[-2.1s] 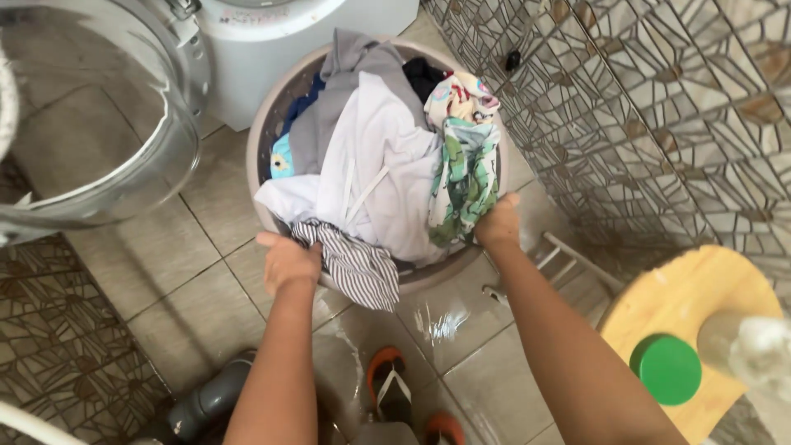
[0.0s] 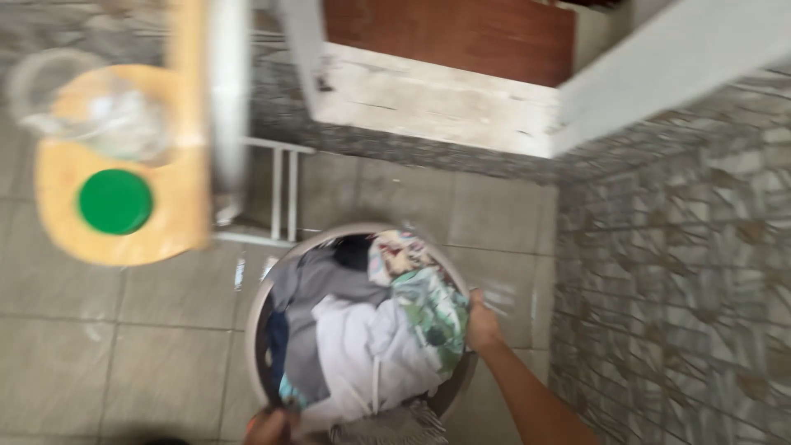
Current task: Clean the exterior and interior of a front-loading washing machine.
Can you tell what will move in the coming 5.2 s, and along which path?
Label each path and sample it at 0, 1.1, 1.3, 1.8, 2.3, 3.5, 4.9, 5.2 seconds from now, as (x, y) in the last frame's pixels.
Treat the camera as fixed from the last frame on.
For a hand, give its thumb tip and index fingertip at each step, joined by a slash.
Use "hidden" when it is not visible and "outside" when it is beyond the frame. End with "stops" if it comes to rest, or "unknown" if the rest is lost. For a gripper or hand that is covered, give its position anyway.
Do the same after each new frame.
round laundry basket full of clothes: (362, 336) (454, 276) (456, 265) (557, 126) (565, 18) (586, 11) hidden hidden
left hand: (295, 407)/(303, 406) (354, 287)/(357, 289) (354, 262)/(356, 268) (406, 58)/(398, 56) (516, 49)/(460, 8) unknown
right hand: (471, 316)/(471, 300) (556, 270)/(556, 269) (560, 271)/(564, 270) (720, 146)/(713, 140) (645, 117)/(660, 128) (660, 31)/(668, 26) outside (172, 77)/(177, 85)

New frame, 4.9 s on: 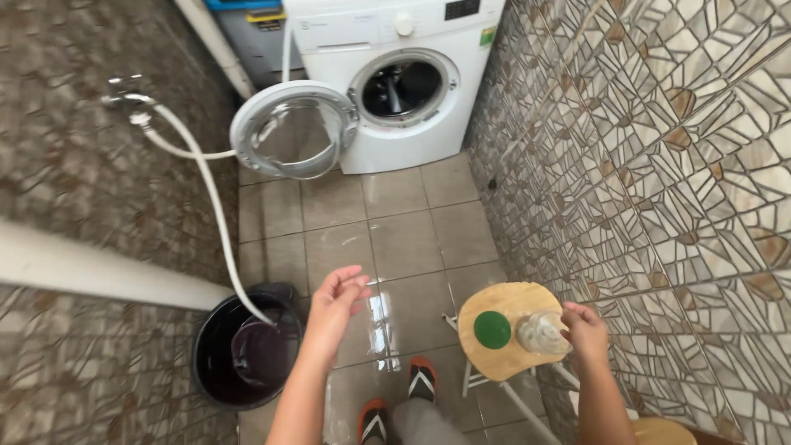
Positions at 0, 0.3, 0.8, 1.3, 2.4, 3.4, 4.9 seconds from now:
white cleaning cloth: (539, 333) (539, 333) (535, 332) (554, 284) (331, 132) (285, 94) (235, 158)
left hand: (359, 284)/(360, 270) (431, 270)/(433, 260) (457, 274)/(457, 267) (479, 250)/(479, 240) (278, 150)/(283, 143) (237, 118)/(236, 116) (238, 170)/(248, 165)
right hand: (567, 313)/(566, 305) (564, 331)/(559, 331) (545, 342)/(546, 341) (558, 295)/(556, 284) (324, 122)/(328, 130) (279, 102)/(273, 85) (239, 150)/(233, 145)

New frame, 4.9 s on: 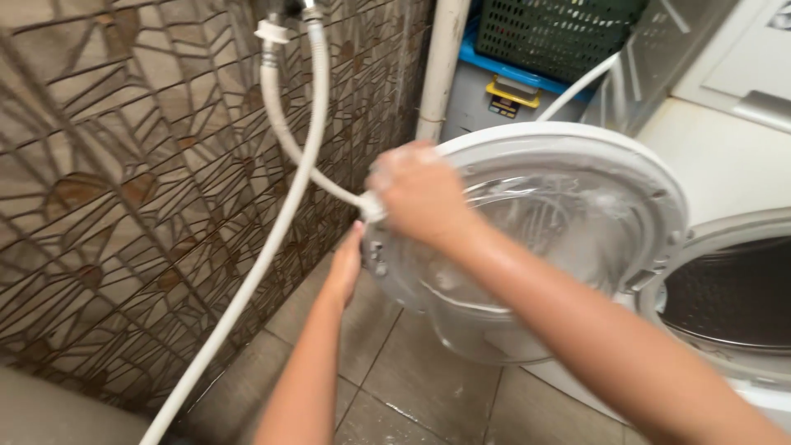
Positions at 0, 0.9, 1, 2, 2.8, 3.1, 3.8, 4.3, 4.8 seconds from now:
white cleaning cloth: (377, 200) (512, 95) (481, 117) (643, 252) (618, 293) (627, 297) (624, 308) (618, 321) (608, 340)
round washing machine door: (525, 241) (501, 231) (511, 234) (476, 215) (462, 199) (451, 208) stops
left hand: (357, 225)/(376, 230) (333, 198)/(362, 194) (366, 187)/(377, 179) (393, 159)/(386, 152) (387, 175)/(381, 168) (359, 275)/(389, 273) (574, 364)/(574, 359) (603, 343)/(624, 314) (607, 330)/(623, 297)
right hand: (397, 190)/(396, 172) (477, 121)/(491, 113) (454, 142)/(475, 120) (614, 240)/(656, 207) (596, 313)/(619, 277) (615, 309)/(638, 279) (620, 319)/(632, 299) (607, 330)/(621, 307) (610, 350)/(609, 317)

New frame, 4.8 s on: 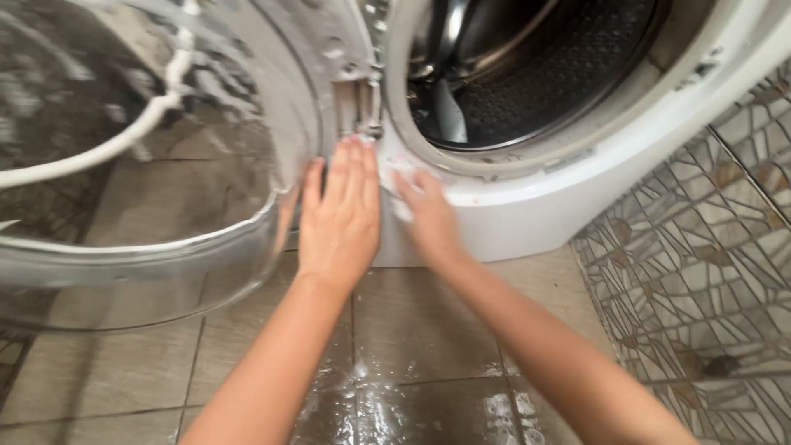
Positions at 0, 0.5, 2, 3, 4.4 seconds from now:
white cleaning cloth: (403, 201) (516, 207) (525, 200) (527, 201) (417, 240)
left hand: (366, 196)/(362, 142) (366, 203)/(366, 144) (422, 235)/(427, 199) (437, 243)/(447, 200) (364, 334)/(367, 295)
right hand: (411, 211)/(393, 174) (501, 219)/(501, 195) (534, 210)/(517, 190) (538, 206)/(531, 193) (423, 252)/(405, 233)

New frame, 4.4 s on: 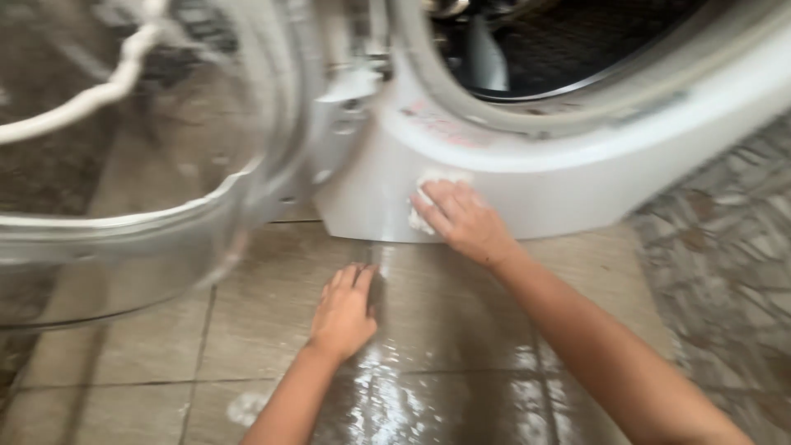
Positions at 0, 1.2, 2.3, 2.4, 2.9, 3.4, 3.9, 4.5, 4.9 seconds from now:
white cleaning cloth: (433, 201) (433, 208) (526, 162) (525, 164) (521, 165) (511, 178) (609, 158) outside hidden
left hand: (369, 307)/(374, 264) (326, 333)/(317, 290) (310, 340)/(323, 296) (316, 330)/(326, 288) (322, 325)/(326, 278) (388, 299)/(393, 245) (456, 294)/(468, 232) outside unknown
right hand: (439, 217)/(418, 194) (434, 231)/(413, 223) (514, 187)/(500, 156) (515, 186)/(498, 156) (505, 188)/(495, 156) (500, 196)/(489, 167) (598, 180)/(587, 152) outside unknown

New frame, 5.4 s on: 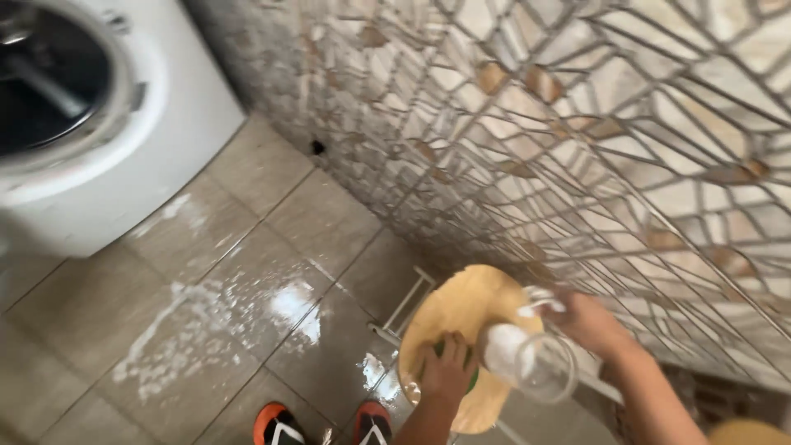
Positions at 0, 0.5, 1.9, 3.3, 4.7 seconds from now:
white cleaning cloth: (541, 302) (517, 306) (244, 181) outside outside
round green lid: (452, 368) (366, 316) (158, 239) (191, 225) (191, 225)
clear plastic jar: (528, 361) (486, 346) (234, 206) (217, 184) (217, 184)
left hand: (456, 384)/(470, 342) (390, 352)/(361, 284) (194, 237)/(151, 239) unknown
right hand: (542, 314)/(547, 293) (526, 314)/(514, 290) (245, 188)/(243, 179) outside outside

